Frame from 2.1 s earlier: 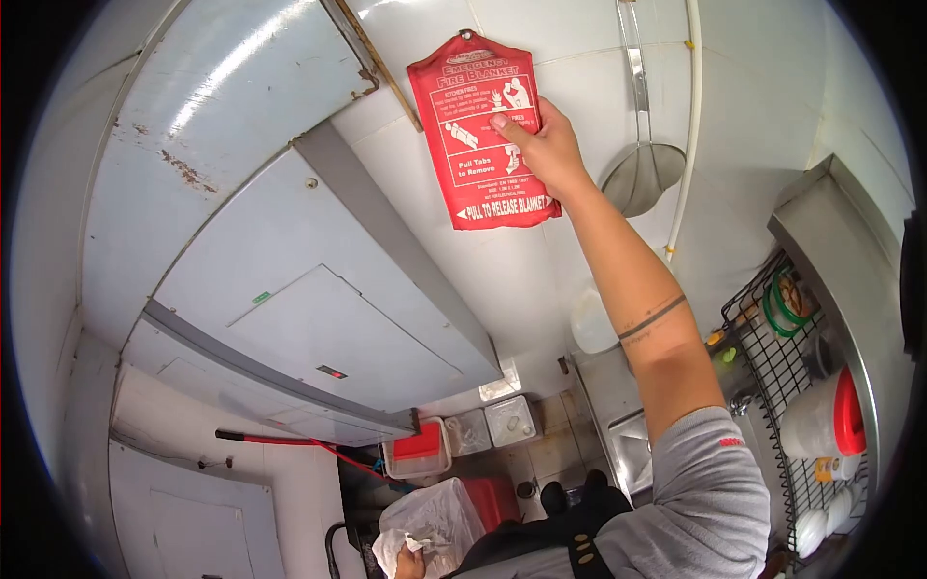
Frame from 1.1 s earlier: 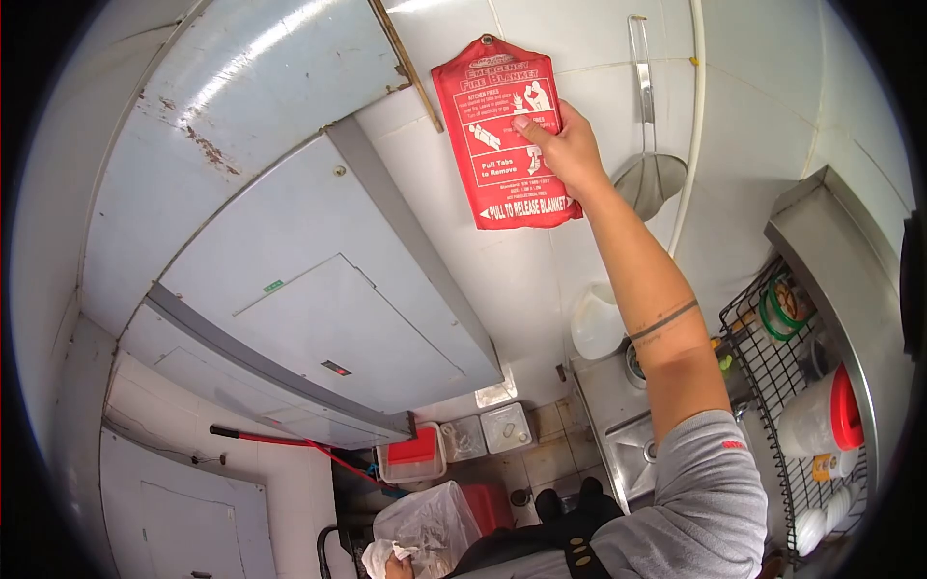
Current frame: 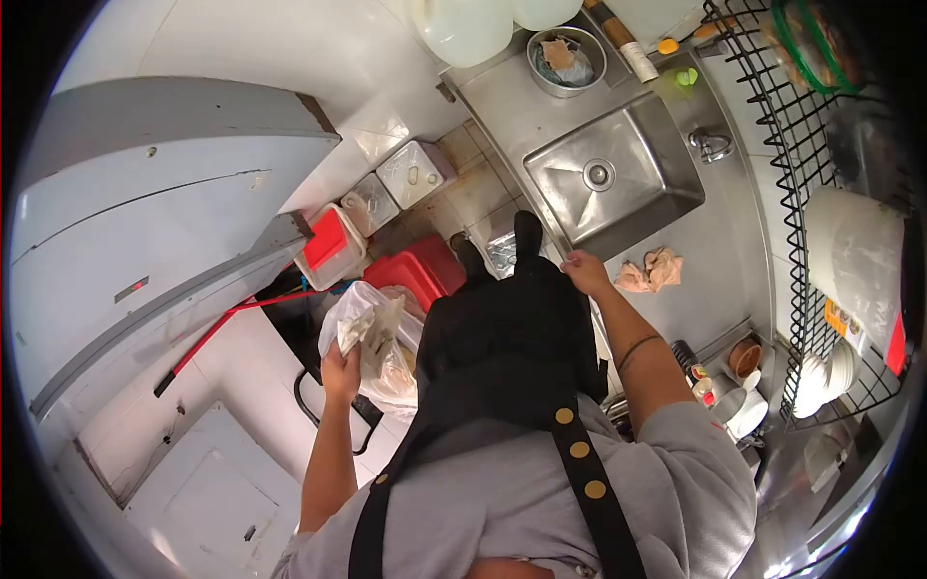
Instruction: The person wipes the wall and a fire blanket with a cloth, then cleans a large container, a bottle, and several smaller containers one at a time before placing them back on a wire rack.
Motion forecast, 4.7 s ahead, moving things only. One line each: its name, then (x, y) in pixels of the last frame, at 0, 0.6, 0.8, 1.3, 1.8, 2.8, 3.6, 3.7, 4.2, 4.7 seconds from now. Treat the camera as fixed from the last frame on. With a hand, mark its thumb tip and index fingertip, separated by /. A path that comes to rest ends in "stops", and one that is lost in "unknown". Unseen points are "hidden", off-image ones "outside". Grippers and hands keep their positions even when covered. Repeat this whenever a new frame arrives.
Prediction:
white cloth: (362, 326) (430, 249) (433, 321) (407, 324) (396, 336) (395, 349) (397, 334) (396, 333) (405, 308) (552, 243)
left hand: (357, 345)/(350, 337) (424, 259)/(425, 254) (425, 314)/(424, 307) (408, 336)/(402, 326) (396, 344)/(392, 333) (391, 358)/(388, 348) (389, 338)/(388, 328) (388, 334)/(387, 325) (400, 311)/(399, 300) (516, 298)/(531, 276)
right hand: (562, 267)/(570, 259) (554, 257)/(567, 240) (553, 272)/(576, 249) (562, 274)/(582, 245) (573, 274)/(579, 246) (571, 272)/(578, 244) (571, 273)/(578, 244) (571, 275)/(577, 246) (572, 271)/(578, 245) (579, 247)/(555, 228)

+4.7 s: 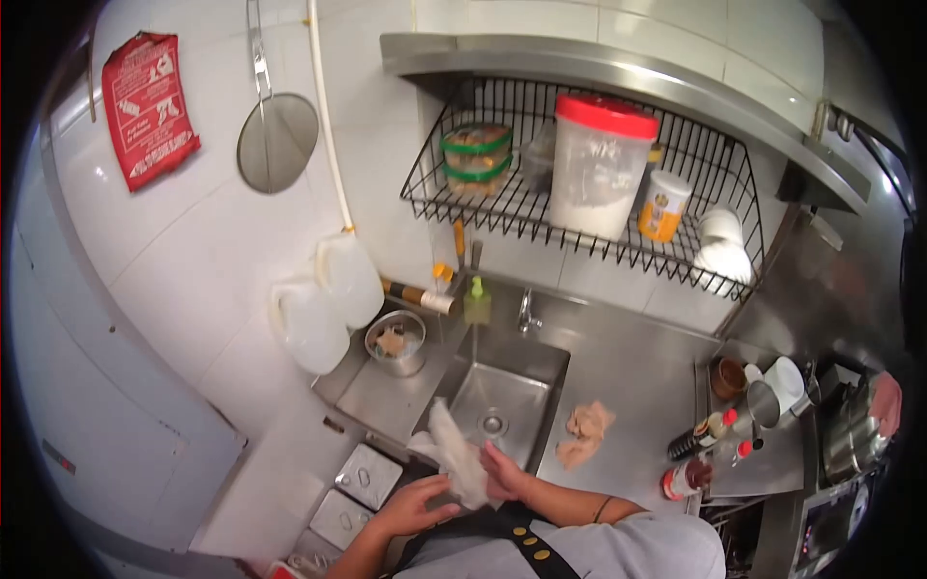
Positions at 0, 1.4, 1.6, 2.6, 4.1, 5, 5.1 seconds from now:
white cloth: (453, 453) (402, 387) (415, 403) hidden (384, 90) (831, 192) (843, 205)
large clear container with red lid: (600, 166) (620, 173) (647, 184) (613, 408) (554, 317) (680, 462) (691, 476)
left hand: (451, 509)/(452, 485) (427, 410)/(436, 389) (411, 403)/(436, 383) unknown
right hand: (481, 444)/(458, 452) (622, 184)/(667, 169) (653, 185)/(697, 194) (689, 461)/(703, 444) (527, 383)/(600, 371) (701, 509)/(735, 507) (707, 519)/(739, 518)

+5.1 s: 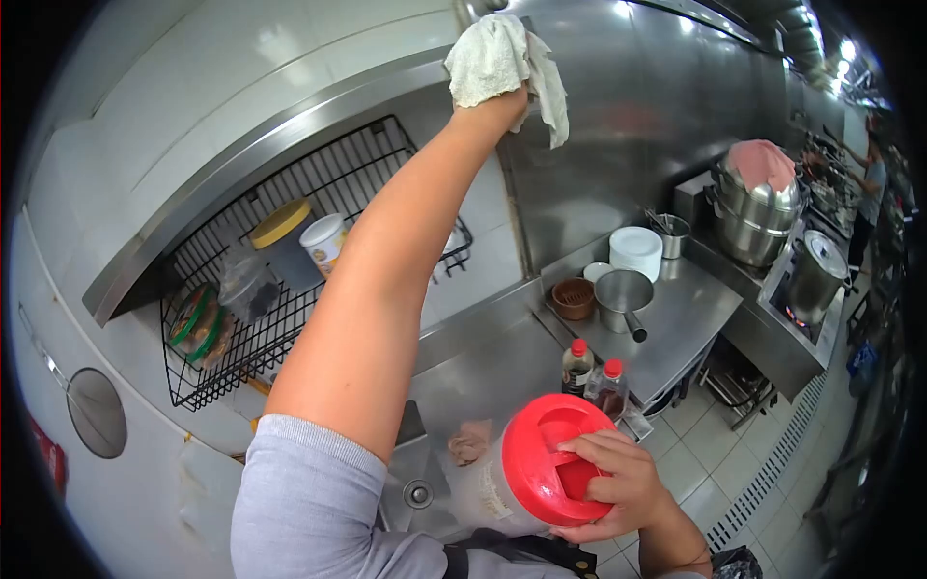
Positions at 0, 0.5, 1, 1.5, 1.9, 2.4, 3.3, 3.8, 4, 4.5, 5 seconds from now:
white cloth: (504, 72) (366, 129) (252, 471) (238, 409) (241, 483) (354, 540) (264, 528) (263, 503) (268, 516) (252, 519) (314, 485)
large clear container with red lid: (536, 468) (598, 480) (537, 456) (272, 466) (261, 476) (316, 460) (327, 459) (282, 455) (285, 453) (283, 465) (359, 491)
left hand: (519, 64)/(517, 28) (360, 111)/(361, 75) (224, 437)/(215, 408) (246, 427)/(272, 418) (249, 499)/(262, 453) (304, 500)/(340, 485) (312, 560)/(253, 511) (288, 530)/(283, 471) (317, 547)/(274, 480) (275, 552)/(273, 483) (319, 468)/(350, 456)
right hand: (557, 521)/(603, 496) (630, 517)/(671, 490) (614, 518)/(637, 462) (310, 528)/(329, 486) (285, 468)/(317, 447) (332, 444)/(352, 427) (425, 433)/(383, 411) (343, 442)/(341, 393) (330, 445)/(328, 406) (346, 436)/(333, 418) (397, 484)/(392, 443)

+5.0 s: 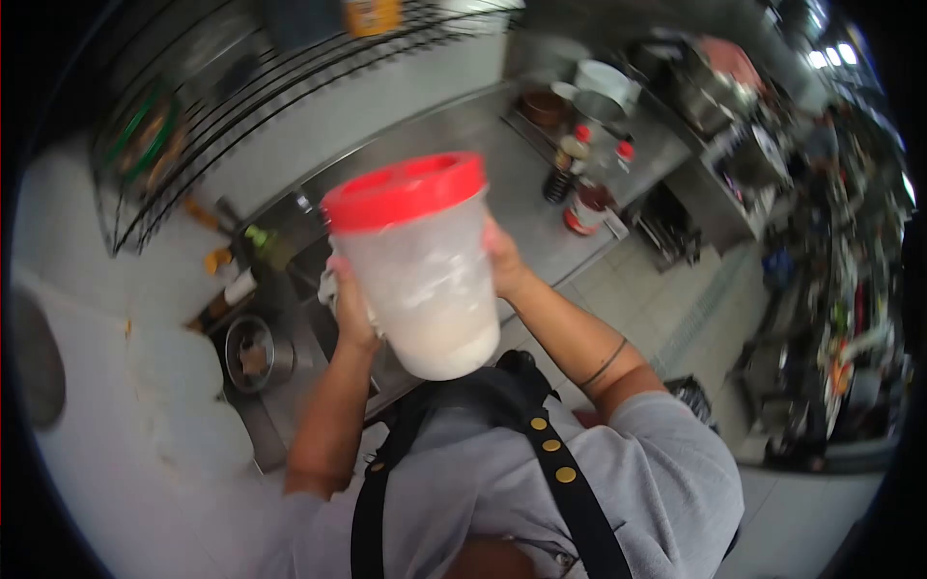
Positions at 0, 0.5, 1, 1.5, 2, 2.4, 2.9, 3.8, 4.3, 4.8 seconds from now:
white cloth: (333, 289) (414, 298) (570, 214) (599, 255) (480, 253) (471, 264) (508, 280) (562, 221) (610, 166) (678, 172)
large clear container with red lid: (417, 265) (481, 299) (592, 287) (513, 286) (510, 300) (505, 304) (510, 304) (540, 267) (576, 226) (595, 234)
left hand: (343, 256)/(376, 234) (416, 285)/(444, 278) (604, 267)/(579, 202) (501, 287)/(475, 255) (461, 287)/(429, 256) (455, 292)/(426, 264) (468, 288)/(458, 263) (526, 278)/(515, 287) (493, 275)/(497, 297) (489, 272)/(466, 230)
right hand: (493, 227)/(446, 197) (519, 339)/(510, 262) (570, 242)/(590, 179) (600, 266)/(587, 244) (499, 310)/(485, 282) (488, 285)/(479, 274) (534, 291)/(514, 268) (573, 222)/(554, 204) (617, 243)/(613, 213) (651, 216)/(662, 193)

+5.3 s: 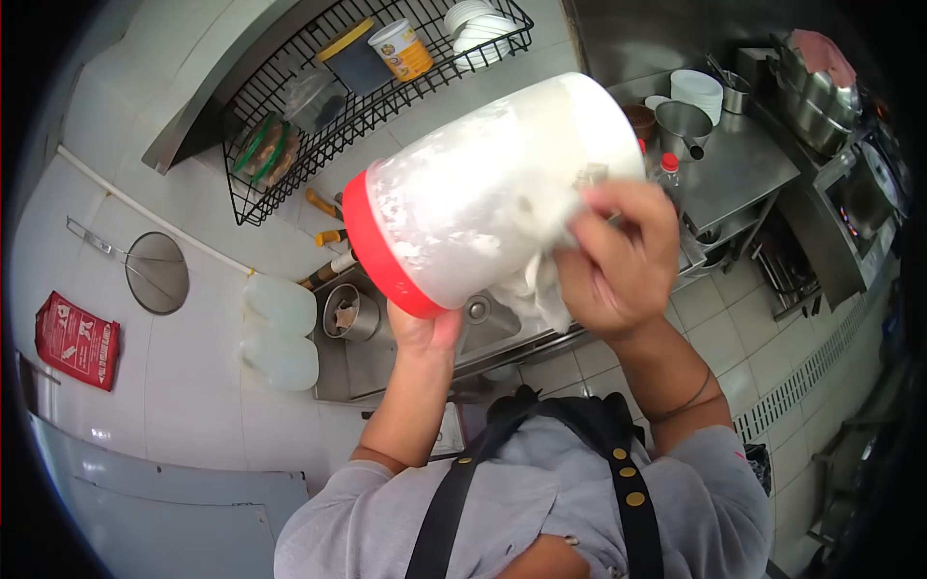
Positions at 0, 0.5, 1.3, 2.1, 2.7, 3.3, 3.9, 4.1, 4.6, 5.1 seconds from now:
white cloth: (543, 261) (509, 333) (490, 183) (557, 289) (548, 286) (575, 258) (590, 248) (630, 157) hidden hidden
large clear container with red lid: (492, 195) (498, 197) (507, 243) (538, 321) (529, 322) (521, 278) (520, 236) (513, 238) (478, 238) (439, 234)
left hand: (403, 252)/(412, 213) (419, 239)/(431, 216) (461, 271)/(450, 280) (505, 354)/(496, 343) (507, 347)/(498, 340) (486, 305)/(494, 300) (465, 273)/(485, 263) (431, 260)/(460, 247) (380, 264)/(377, 262) (327, 265)/(317, 261)
right hand: (550, 244)/(548, 227) (517, 304)/(500, 295) (529, 196)/(511, 175) (551, 305)/(544, 297) (545, 285)/(541, 285) (527, 277)/(525, 259) (559, 275)/(571, 246) (617, 223)/(617, 165) (587, 282)/(569, 218) (596, 315)/(555, 227)

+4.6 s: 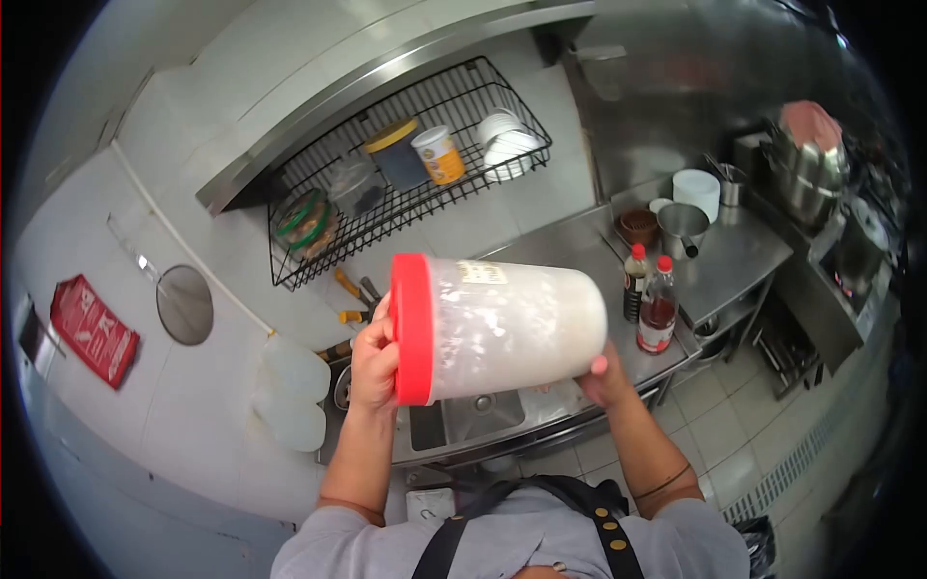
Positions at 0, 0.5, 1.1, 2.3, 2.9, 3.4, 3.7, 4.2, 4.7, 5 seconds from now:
white cloth: hidden hidden (354, 254) (438, 347) (443, 369) (463, 365) (443, 352) (475, 368) (364, 345) (345, 366)
large clear container with red lid: (497, 329) (466, 323) (218, 214) (230, 132) (232, 129) (243, 104) (243, 112) (242, 133) stops
left hand: (416, 341)/(413, 339) (382, 332)/(372, 328) (275, 281)/(215, 272) (245, 144)/(227, 125) (257, 148)/(239, 116) (243, 131)/(237, 125) (330, 267)/(337, 240) (459, 378)/(477, 381) (392, 314)/(389, 322) (343, 336)/(349, 322)
right hand: (583, 367)/(571, 316) (589, 391)/(559, 323) (328, 319)/(350, 212) (444, 333)/(448, 319) (443, 360)/(446, 350) (451, 371)/(457, 350) (438, 367)/(433, 338) (488, 346)/(483, 330) (613, 295)/(643, 277) (632, 291)/(655, 289)

